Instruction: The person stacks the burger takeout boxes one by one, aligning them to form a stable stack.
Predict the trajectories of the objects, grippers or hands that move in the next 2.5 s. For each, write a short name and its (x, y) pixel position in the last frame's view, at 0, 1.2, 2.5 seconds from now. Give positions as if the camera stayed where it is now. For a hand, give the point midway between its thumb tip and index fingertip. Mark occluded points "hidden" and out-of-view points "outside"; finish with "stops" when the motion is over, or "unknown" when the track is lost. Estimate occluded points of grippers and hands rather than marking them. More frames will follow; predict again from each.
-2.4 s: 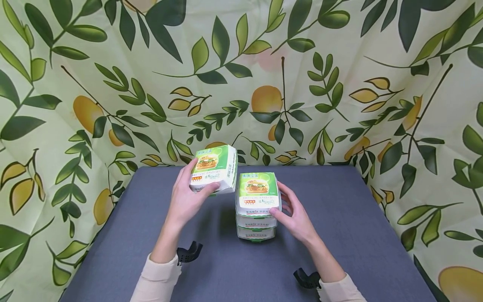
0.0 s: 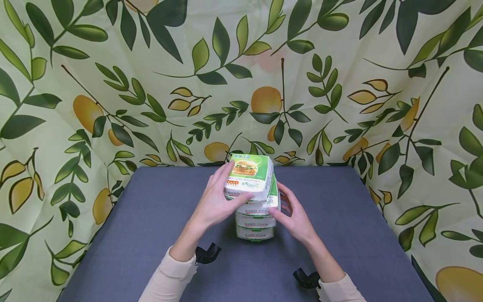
green and white burger box: (249, 176) (256, 175) (259, 174)
right hand: (277, 197) (281, 192) (281, 183)

